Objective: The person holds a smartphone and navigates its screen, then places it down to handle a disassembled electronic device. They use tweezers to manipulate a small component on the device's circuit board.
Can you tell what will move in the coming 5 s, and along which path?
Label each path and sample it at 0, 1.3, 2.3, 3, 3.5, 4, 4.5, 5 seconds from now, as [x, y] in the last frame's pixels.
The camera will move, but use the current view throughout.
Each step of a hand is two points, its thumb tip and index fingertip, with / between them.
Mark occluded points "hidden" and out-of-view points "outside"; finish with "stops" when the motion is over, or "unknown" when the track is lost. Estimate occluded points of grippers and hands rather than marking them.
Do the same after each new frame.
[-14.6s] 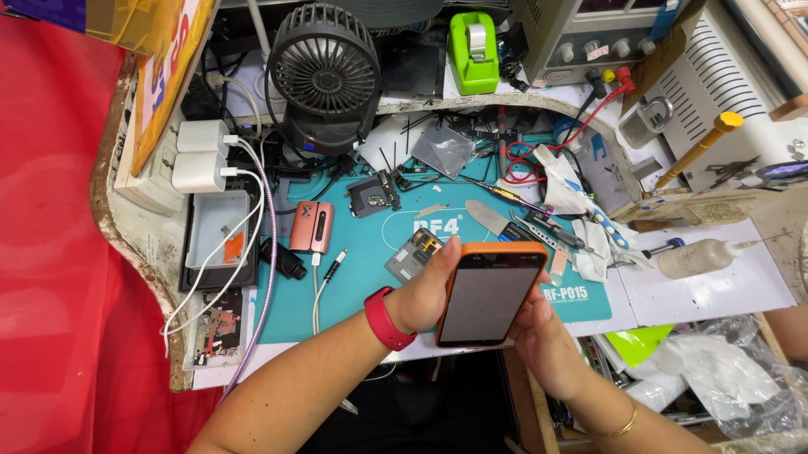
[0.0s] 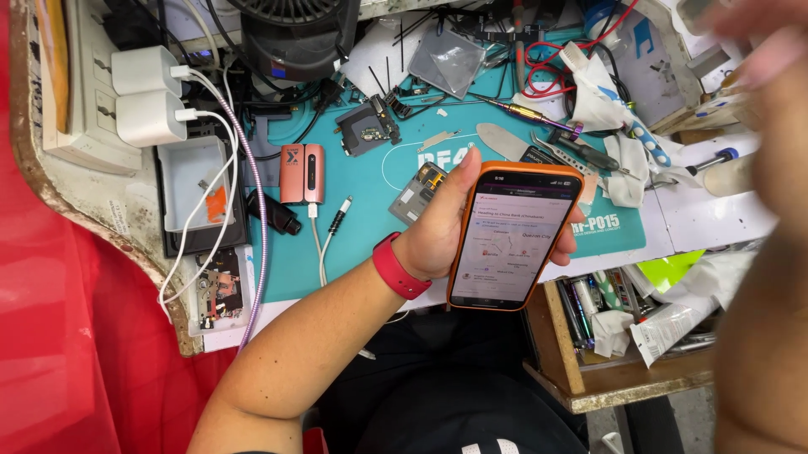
left hand: [470, 151]/[577, 187] [463, 149]/[567, 191] [474, 153]/[557, 189] [473, 153]/[566, 203] [473, 154]/[559, 193] [472, 153]/[568, 201] [472, 153]/[569, 206] [472, 153]/[562, 190]
right hand: [761, 46]/[714, 31] [555, 249]/[587, 172] [512, 270]/[590, 156] [528, 254]/[591, 159] [534, 250]/[589, 160] [519, 266]/[594, 158] [535, 256]/[593, 160] [553, 242]/[591, 163]

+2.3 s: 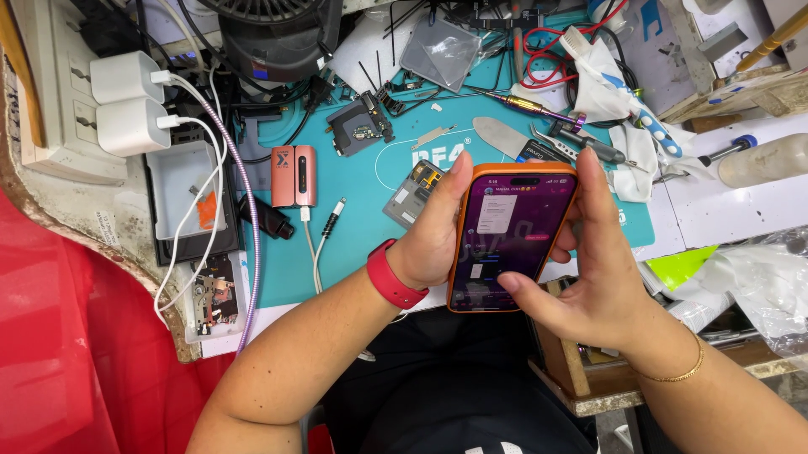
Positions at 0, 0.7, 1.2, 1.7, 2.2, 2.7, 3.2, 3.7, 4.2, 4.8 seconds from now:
left hand: [463, 153]/[552, 190] [461, 154]/[562, 205] [462, 154]/[555, 195] [461, 154]/[564, 203] [460, 154]/[565, 208] [461, 153]/[557, 191] [461, 155]/[563, 202] [464, 154]/[564, 203] [462, 155]/[562, 198] [462, 155]/[562, 205]
right hand: [507, 274]/[587, 154] [524, 257]/[588, 158] [530, 253]/[587, 158] [516, 270]/[592, 157] [531, 259]/[590, 159] [550, 245]/[589, 161] [533, 259]/[589, 159] stops

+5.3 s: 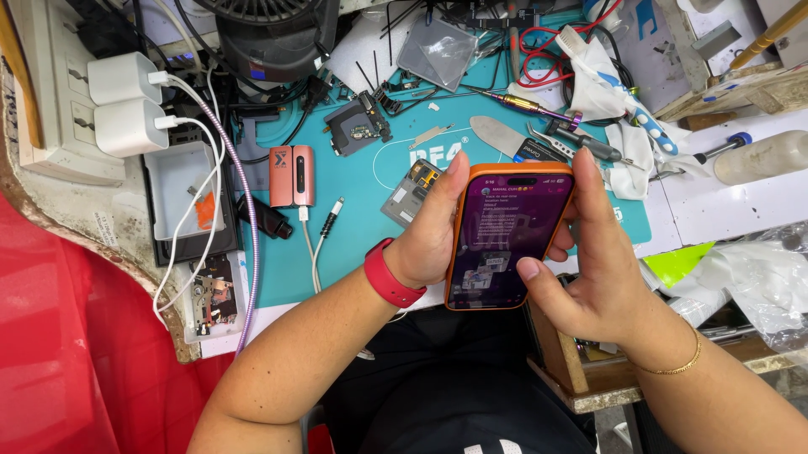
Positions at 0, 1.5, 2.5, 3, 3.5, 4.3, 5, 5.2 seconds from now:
smartphone in orange case: [508, 237] [496, 223] [744, 336] [668, 304] [653, 296] [666, 284] stops
flip phone back cover panel: [414, 193] [414, 193] [414, 193] [414, 193] [414, 193] [418, 205] [482, 182] [482, 181]
left hand: [458, 155]/[550, 190] [431, 144]/[547, 178] [365, 170]/[464, 100] [217, 125]/[286, 61] [429, 194]/[423, 175] [381, 152]/[383, 139] [447, 201]/[440, 206] [453, 219]/[439, 221]
right hand: [527, 261]/[583, 156] [506, 276]/[586, 162] [730, 400]/[739, 280] [684, 359]/[672, 262] [668, 327]/[666, 257] [424, 246]/[450, 152] [508, 200]/[520, 132] [522, 193]/[534, 173]

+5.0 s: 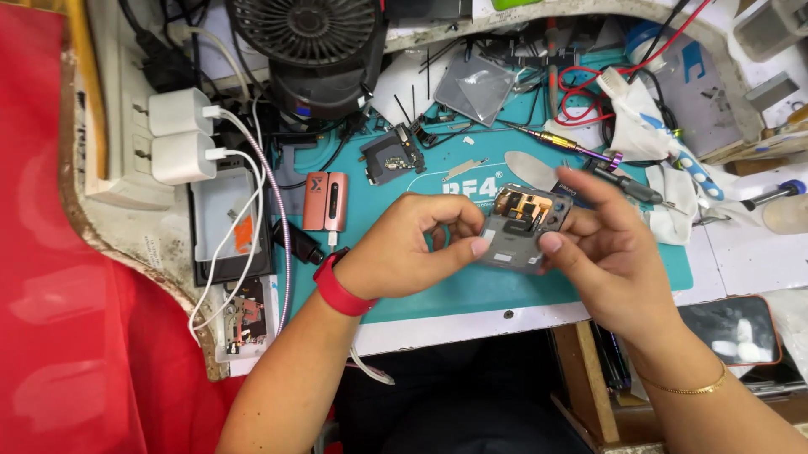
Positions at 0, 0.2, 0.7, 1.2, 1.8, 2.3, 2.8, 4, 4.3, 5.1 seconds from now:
flip phone back cover panel: [525, 230] [524, 226] [518, 223] [534, 206] [471, 229] [490, 237] [486, 231] [480, 280] [481, 279] [444, 211]
left hand: [486, 243]/[477, 246] [490, 260]/[476, 260] [484, 249]/[476, 250] [502, 244]/[488, 150] [435, 237]/[520, 210] [478, 209]/[527, 179] [468, 197]/[527, 180] [491, 248]/[534, 236] [489, 247]/[532, 233] [455, 242]/[458, 148]
right hand: [546, 242]/[560, 173] [560, 234]/[573, 214] [559, 245]/[571, 231] [559, 233]/[574, 235] [519, 290]/[527, 262] [484, 309]/[497, 229] [510, 299]/[548, 195] [523, 258]/[516, 251] [509, 276]/[515, 250] [586, 214]/[584, 203]

